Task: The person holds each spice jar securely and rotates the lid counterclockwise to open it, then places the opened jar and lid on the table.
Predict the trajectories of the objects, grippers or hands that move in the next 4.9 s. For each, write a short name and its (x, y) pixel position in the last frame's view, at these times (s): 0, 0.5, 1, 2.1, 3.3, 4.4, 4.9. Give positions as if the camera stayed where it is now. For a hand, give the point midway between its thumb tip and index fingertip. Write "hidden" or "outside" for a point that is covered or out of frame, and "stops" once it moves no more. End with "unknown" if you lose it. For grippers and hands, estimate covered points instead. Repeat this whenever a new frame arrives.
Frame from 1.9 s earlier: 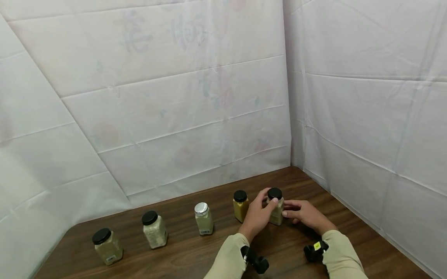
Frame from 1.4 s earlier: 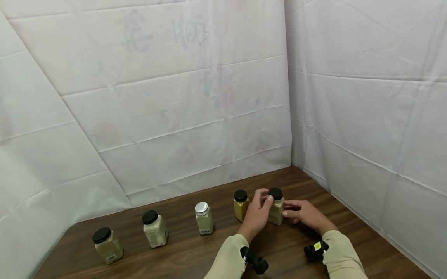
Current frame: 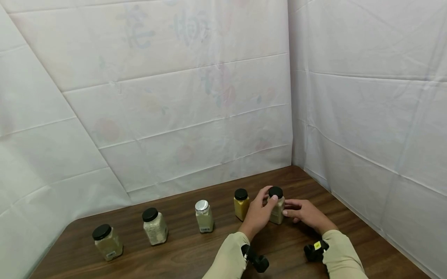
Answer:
black lid of the tan spice jar: (276, 192) (276, 192) (277, 192) (270, 191) (272, 210) (279, 221) (283, 228)
left hand: (269, 191) (268, 191) (272, 190) (263, 190) (267, 210) (279, 221) (281, 229)

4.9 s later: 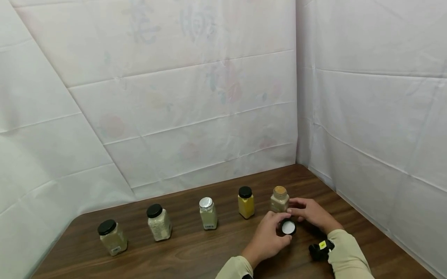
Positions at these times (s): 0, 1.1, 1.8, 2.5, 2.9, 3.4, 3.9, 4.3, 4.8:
black lid of the tan spice jar: (288, 227) (295, 237) (295, 239) (295, 240) (295, 241) (295, 241) (295, 241) (295, 241) hidden
left hand: (286, 228) (289, 241) (287, 247) (285, 248) (277, 238) (254, 229) (241, 221) (240, 219) (236, 215)
right hand: (282, 207) (283, 207) (283, 207) (285, 210) (285, 209) (285, 214) (276, 221) (263, 225) (252, 223)

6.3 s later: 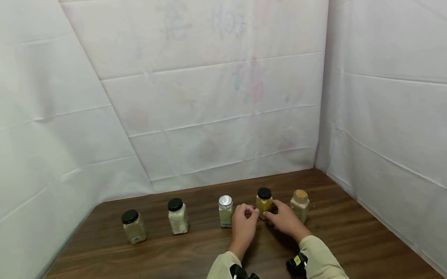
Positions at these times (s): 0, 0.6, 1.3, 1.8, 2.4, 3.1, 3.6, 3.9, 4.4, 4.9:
left hand: (251, 212) (250, 206) (248, 200) (253, 195) (256, 191) (257, 191) (257, 191) (258, 192) (260, 195) (256, 193)

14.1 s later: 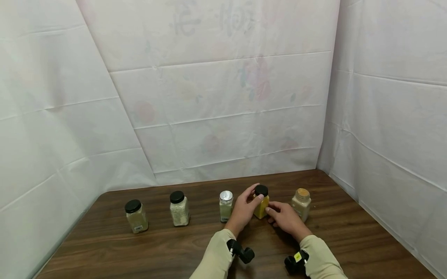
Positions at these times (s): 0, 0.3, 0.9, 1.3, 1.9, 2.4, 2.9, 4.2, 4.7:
black lid of the yellow spice jar: (261, 190) (261, 189) (258, 194) (258, 204) (258, 212) (265, 222) (266, 228) (272, 242) (274, 243)
left hand: (255, 189) (254, 188) (253, 192) (255, 202) (258, 213) (265, 223) (265, 229) (269, 245) (268, 239)

